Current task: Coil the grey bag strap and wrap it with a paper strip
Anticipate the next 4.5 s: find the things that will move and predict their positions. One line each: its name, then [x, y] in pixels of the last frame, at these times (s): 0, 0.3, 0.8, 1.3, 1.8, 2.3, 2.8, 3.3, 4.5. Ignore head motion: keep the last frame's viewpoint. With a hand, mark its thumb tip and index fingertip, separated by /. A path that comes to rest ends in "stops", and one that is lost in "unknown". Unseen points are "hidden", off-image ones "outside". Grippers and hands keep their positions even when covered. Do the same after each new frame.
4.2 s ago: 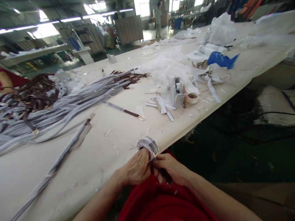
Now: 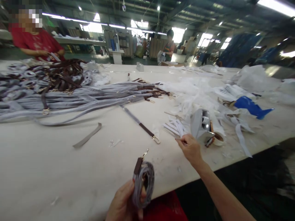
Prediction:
grey bag strap with brown ends and gold clasps: [143, 183] [142, 192] [139, 193] [145, 204] [150, 207] [155, 208] [157, 209] [160, 210] [157, 207]
white paper strip: hidden [179, 141] [161, 171] [160, 206] [164, 209] [160, 207] [143, 201] outside [155, 218]
left hand: [137, 183]/[144, 194] [135, 190]/[142, 196] [129, 190]/[138, 193] [139, 206]/[144, 204] [144, 207]/[151, 218] [150, 213]/[151, 208] outside/[155, 213] outside/[155, 203] outside/[152, 194]
right hand: [177, 139]/[179, 144] [177, 144]/[180, 148] [180, 182]/[171, 177] [191, 215]/[175, 204] outside/[175, 209] outside/[167, 206] outside/[164, 218] outside outside

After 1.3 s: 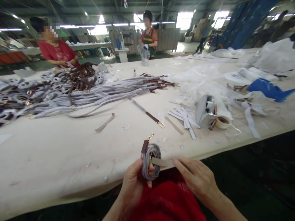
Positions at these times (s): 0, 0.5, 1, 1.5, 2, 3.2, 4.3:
grey bag strap with brown ends and gold clasps: [151, 160] [155, 162] [159, 164] [161, 165] [163, 166] [162, 167] [162, 169]
white paper strip: [163, 163] [165, 163] [163, 163] [150, 160] [162, 174] stops
left hand: [146, 159]/[151, 162] [150, 161]/[156, 170] [155, 164]/[156, 165] [158, 171]/[159, 168] [162, 176]/[159, 163] [160, 177]/[158, 160] [159, 178]/[158, 163]
right hand: [186, 167]/[175, 162] [185, 170]/[174, 163] [174, 172]/[167, 161] [169, 173]/[167, 172] [167, 173]/[162, 172] [163, 172]/[167, 185] [163, 175]/[163, 180]

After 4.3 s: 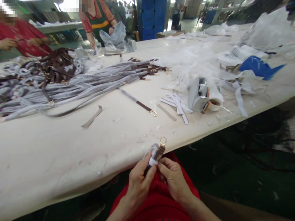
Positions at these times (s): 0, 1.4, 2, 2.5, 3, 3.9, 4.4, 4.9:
grey bag strap with brown ends and gold clasps: [155, 157] [157, 158] [156, 158] [153, 155] [154, 155] hidden hidden [148, 153]
white paper strip: [153, 163] [157, 164] [153, 163] [155, 163] [155, 161] hidden hidden [146, 157]
right hand: [156, 163]/[157, 168] [168, 172]/[160, 170] [160, 163]/[157, 167] [157, 160]/[157, 165] [160, 164]/[156, 166] [216, 95]/[213, 100] unknown

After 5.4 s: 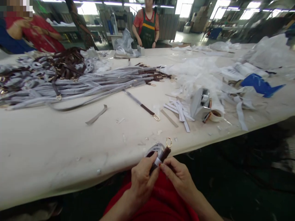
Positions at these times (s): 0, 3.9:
grey bag strap with brown ends and gold clasps: [88, 103] [150, 167]
left hand: [157, 166]/[157, 154] [135, 191]/[136, 193]
right hand: [161, 164]/[163, 171] [180, 129]/[177, 132]

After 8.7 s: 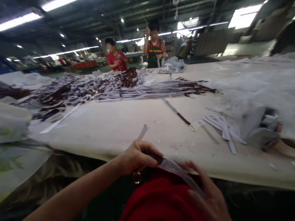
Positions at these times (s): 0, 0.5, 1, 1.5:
grey bag strap with brown ends and gold clasps: [174, 168] [178, 174] [182, 175] [179, 160]
left hand: [156, 165]/[159, 156] [156, 173]/[168, 174] [166, 188]/[170, 200] [182, 165]/[190, 163]

